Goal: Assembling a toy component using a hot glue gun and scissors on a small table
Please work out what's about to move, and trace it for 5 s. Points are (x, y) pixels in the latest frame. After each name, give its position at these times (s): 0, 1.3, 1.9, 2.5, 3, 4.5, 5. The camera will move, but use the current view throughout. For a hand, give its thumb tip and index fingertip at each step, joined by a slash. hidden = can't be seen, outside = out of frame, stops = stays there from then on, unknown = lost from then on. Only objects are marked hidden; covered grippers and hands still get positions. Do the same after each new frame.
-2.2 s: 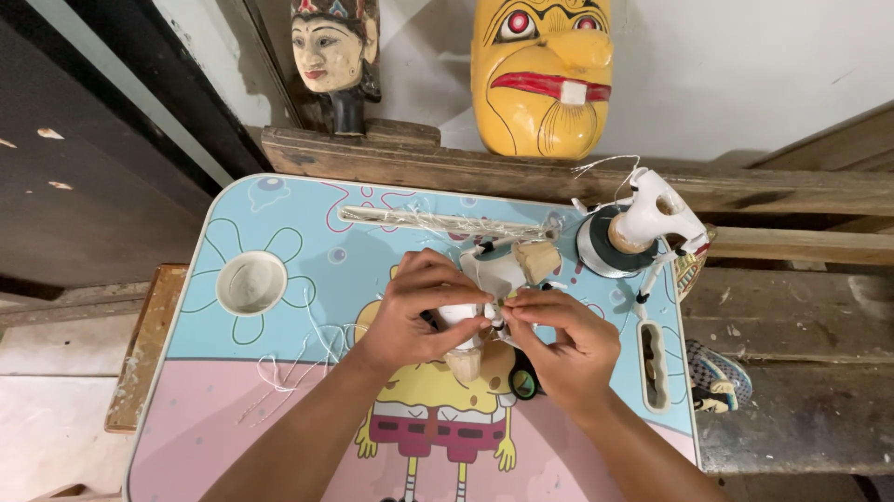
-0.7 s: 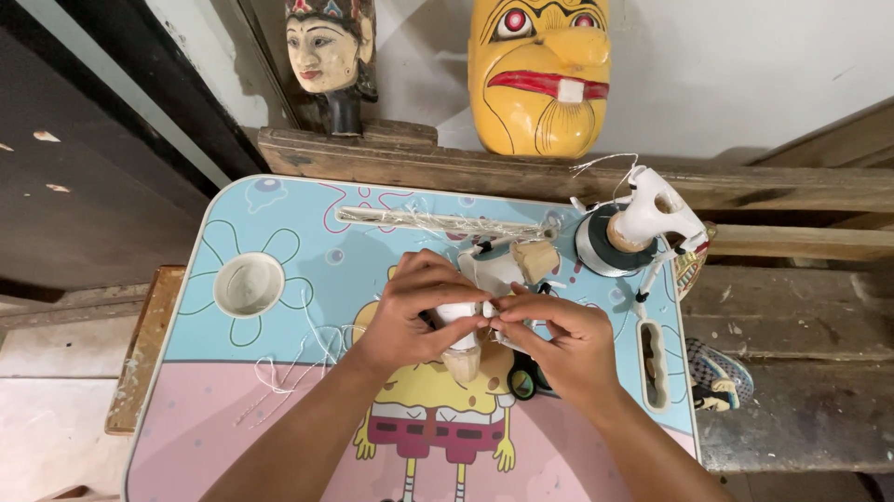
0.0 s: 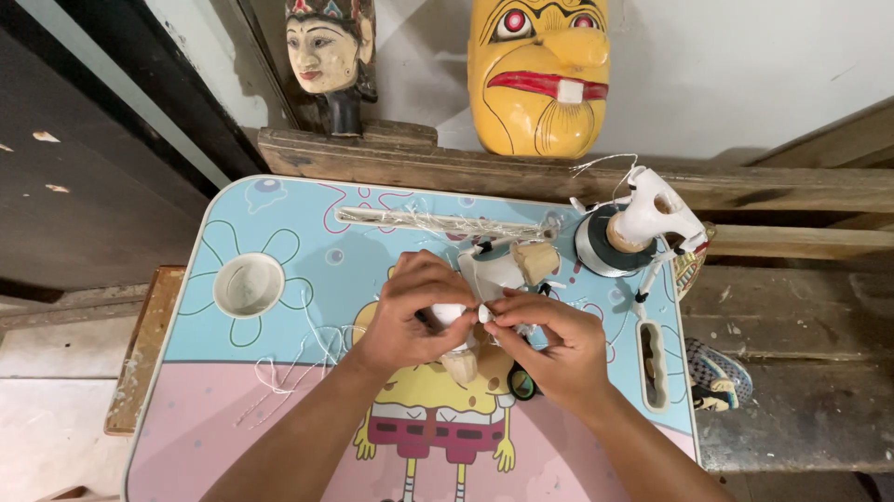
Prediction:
white jointed puppet arm with black bands: (486, 317) (498, 326) (505, 323) stops
left hand: (479, 314)/(478, 308) (484, 314)/(478, 314) (495, 332)/(483, 308) (484, 325)/(480, 311) stops
right hand: (485, 328)/(494, 322) (485, 329)/(484, 304) (494, 320)/(494, 303) (500, 317)/(498, 299) stops

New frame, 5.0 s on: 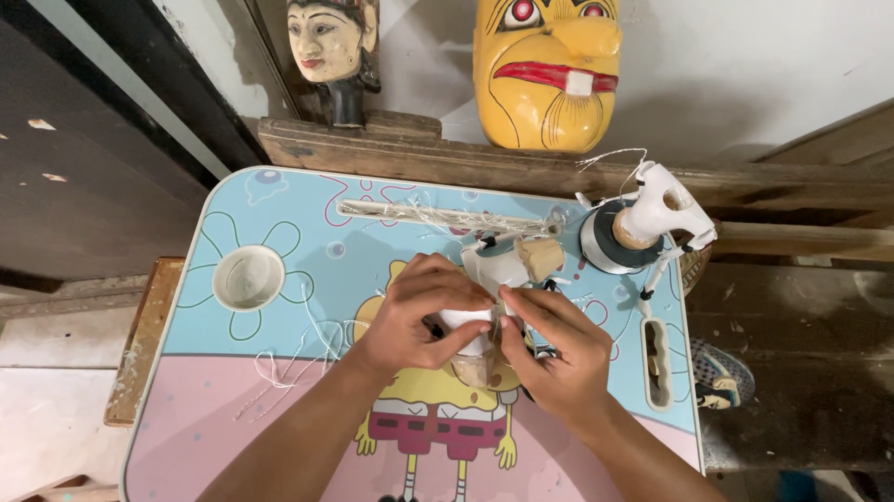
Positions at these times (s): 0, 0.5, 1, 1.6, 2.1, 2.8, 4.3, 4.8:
right hand: (506, 317)/(508, 291) (503, 318)/(503, 293) (510, 320)/(500, 292) (502, 326)/(503, 302) (500, 321)/(500, 310) (500, 324)/(494, 306) (490, 323)/(489, 307) (479, 325)/(485, 302)

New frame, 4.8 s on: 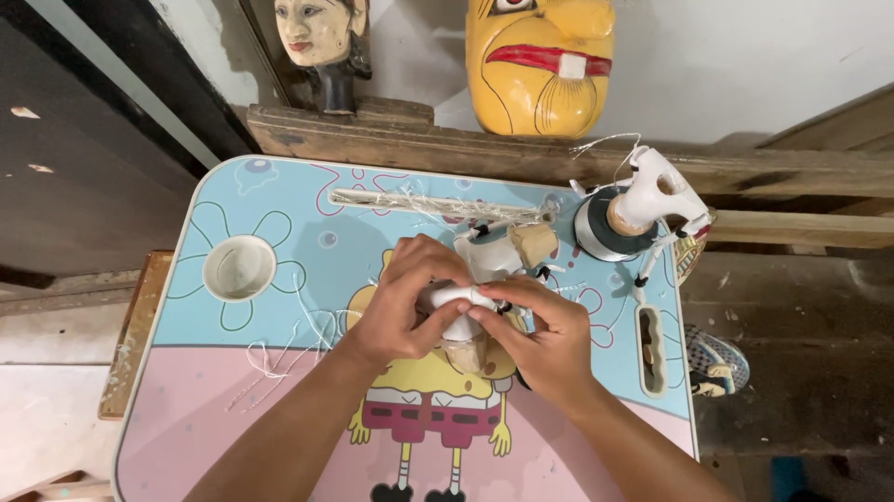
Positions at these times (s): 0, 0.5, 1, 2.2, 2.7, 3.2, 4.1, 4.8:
white wooden puppet torso: (455, 312) (457, 314) (453, 311) (457, 319) (463, 325) (468, 319) stops
white jointed puppet arm with black bands: (493, 304) (506, 307) (506, 305) (509, 312) (507, 316) (514, 311) (533, 334) (533, 335)
long white string: (310, 322) (310, 322) (339, 319) (440, 248) (325, 303) stops
left hand: (470, 303)/(472, 284) (441, 273)/(462, 237) (384, 253)/(389, 248) (431, 251)/(443, 241) (468, 279)/(476, 266) (479, 303)/(489, 279) (490, 312)/(495, 295) (489, 308)/(496, 296)
right hand: (471, 311)/(477, 287) (481, 302)/(489, 286) (481, 307)/(491, 286) (475, 312)/(483, 295) (472, 317)/(480, 297) (482, 309)/(489, 282) (540, 280)/(564, 230) (570, 255)/(568, 254)

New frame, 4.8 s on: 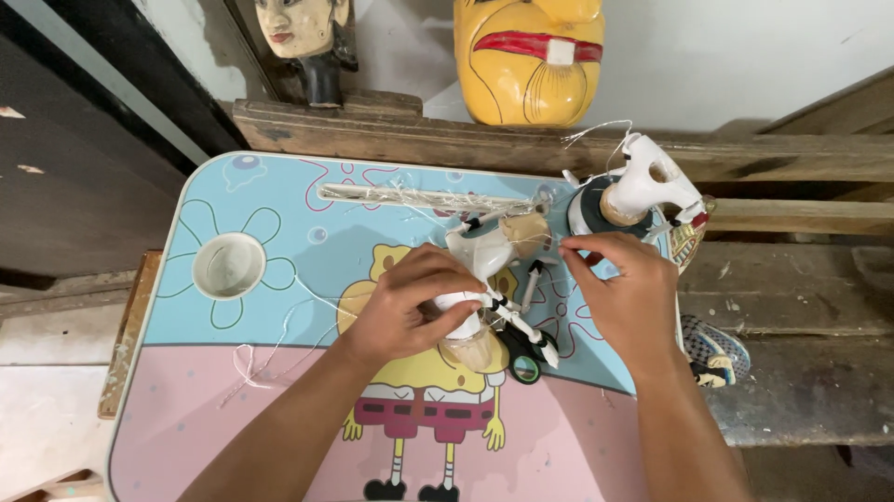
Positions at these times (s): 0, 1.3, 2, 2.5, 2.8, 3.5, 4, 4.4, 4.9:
right hand: (563, 247)/(561, 246) (553, 236)/(553, 237) (545, 235)/(537, 221) (553, 242)/(544, 225) (547, 240)/(540, 236) (608, 266)/(590, 258) (643, 282)/(671, 244) (605, 265)/(585, 242) (552, 244)/(563, 223)

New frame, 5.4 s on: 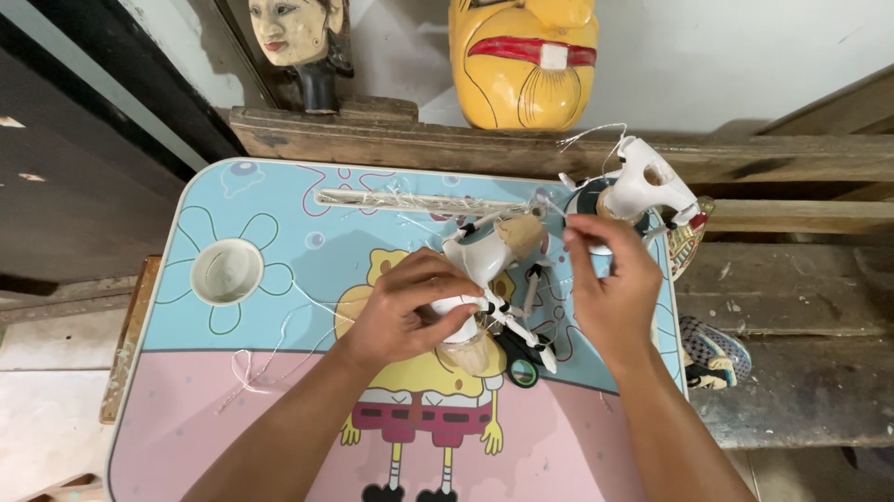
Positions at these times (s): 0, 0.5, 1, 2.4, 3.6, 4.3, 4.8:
white jointed puppet arm with black bands: (522, 332) (522, 332) (522, 333) (522, 331) (523, 329) (523, 333) (509, 318)
right hand: (573, 231)/(569, 220) (554, 257)/(551, 238) (553, 249)/(551, 244) (534, 296)/(534, 302) (526, 297)/(525, 301) (501, 293)/(500, 287) (480, 306)/(477, 310)

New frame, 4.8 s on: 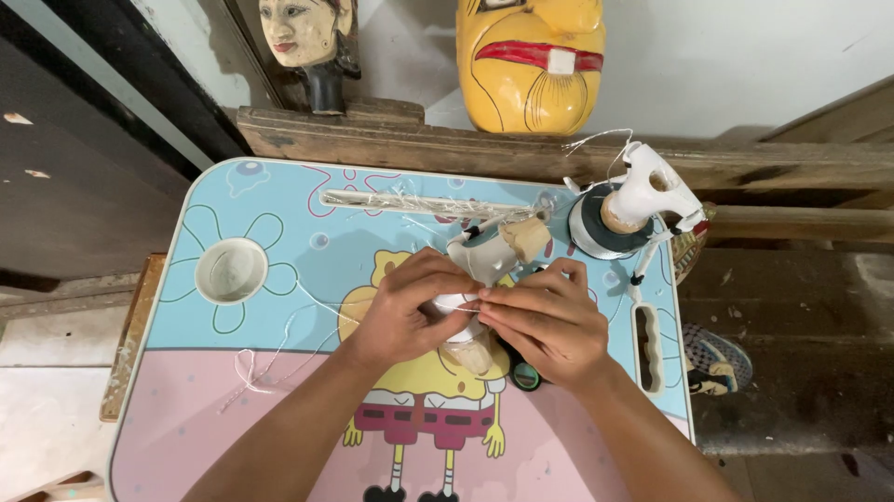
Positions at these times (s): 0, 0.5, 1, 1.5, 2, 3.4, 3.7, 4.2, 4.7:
white jointed puppet arm with black bands: (514, 321) (500, 306) (499, 315) hidden hidden (526, 327) (526, 329) (527, 328) (514, 323)
right hand: (485, 309)/(482, 312) (482, 329)/(480, 339) (501, 292)/(499, 297) (485, 314)/(489, 319) (489, 297)/(493, 295) (519, 301)/(528, 302) (508, 302)/(525, 303) (511, 288)/(508, 285) (513, 281)/(499, 279)

